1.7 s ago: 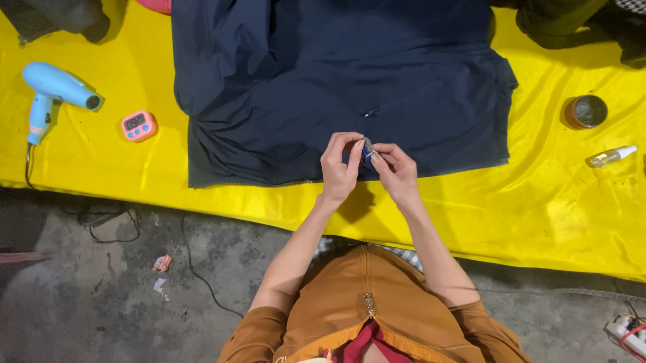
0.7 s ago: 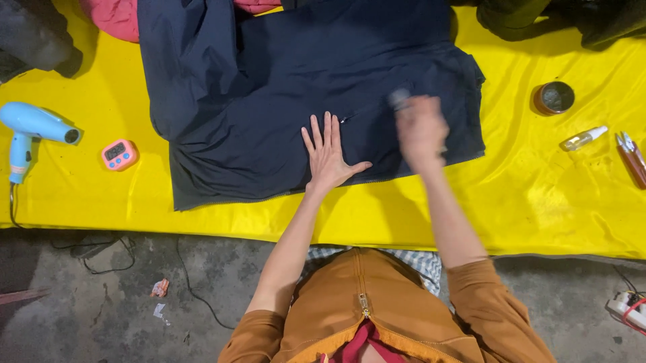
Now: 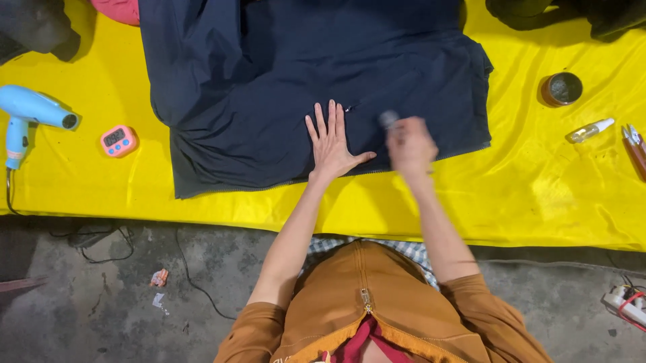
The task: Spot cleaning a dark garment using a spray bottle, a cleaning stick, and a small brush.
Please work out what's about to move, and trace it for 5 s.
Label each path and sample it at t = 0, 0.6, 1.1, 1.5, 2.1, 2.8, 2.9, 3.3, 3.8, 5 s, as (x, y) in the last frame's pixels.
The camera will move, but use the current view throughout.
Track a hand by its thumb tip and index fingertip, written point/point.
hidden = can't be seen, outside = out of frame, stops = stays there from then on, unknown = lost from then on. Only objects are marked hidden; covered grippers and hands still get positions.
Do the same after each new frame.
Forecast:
small gray cleaning brush: (390, 121) (429, 121) (431, 134) (379, 149) (427, 121) (427, 91) (365, 116) (424, 79) (430, 89) (363, 139)
right hand: (394, 136)/(399, 127) (431, 135)/(439, 129) (429, 151)/(440, 141) (388, 159)/(395, 149) (425, 137)/(433, 129) (429, 103)/(433, 93) (369, 130)/(369, 118) (426, 94)/(426, 86) (429, 107)/(435, 93) (368, 153)/(369, 140)

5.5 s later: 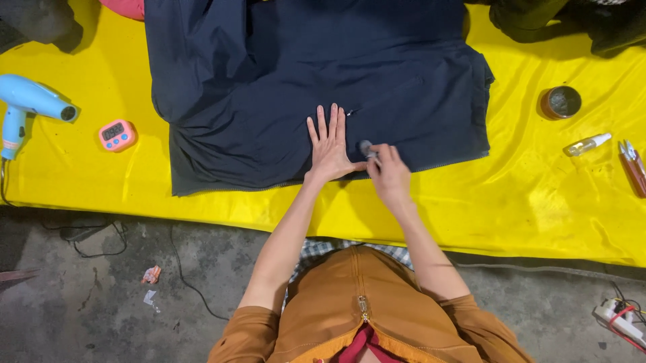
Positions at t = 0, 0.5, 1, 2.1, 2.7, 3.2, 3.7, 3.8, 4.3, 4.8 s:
small gray cleaning brush: (368, 150) (371, 153) (371, 149) (401, 143) (433, 119) (405, 109) (405, 95) (451, 88) (465, 90) (441, 106)
right hand: (371, 162)/(372, 151) (372, 164)/(373, 152) (372, 162)/(373, 150) (403, 157)/(405, 143) (433, 133)/(436, 119) (410, 125)/(410, 112) (407, 111)/(409, 100) (449, 100)/(456, 89) (463, 106)/(471, 92) (441, 122)/(447, 109)

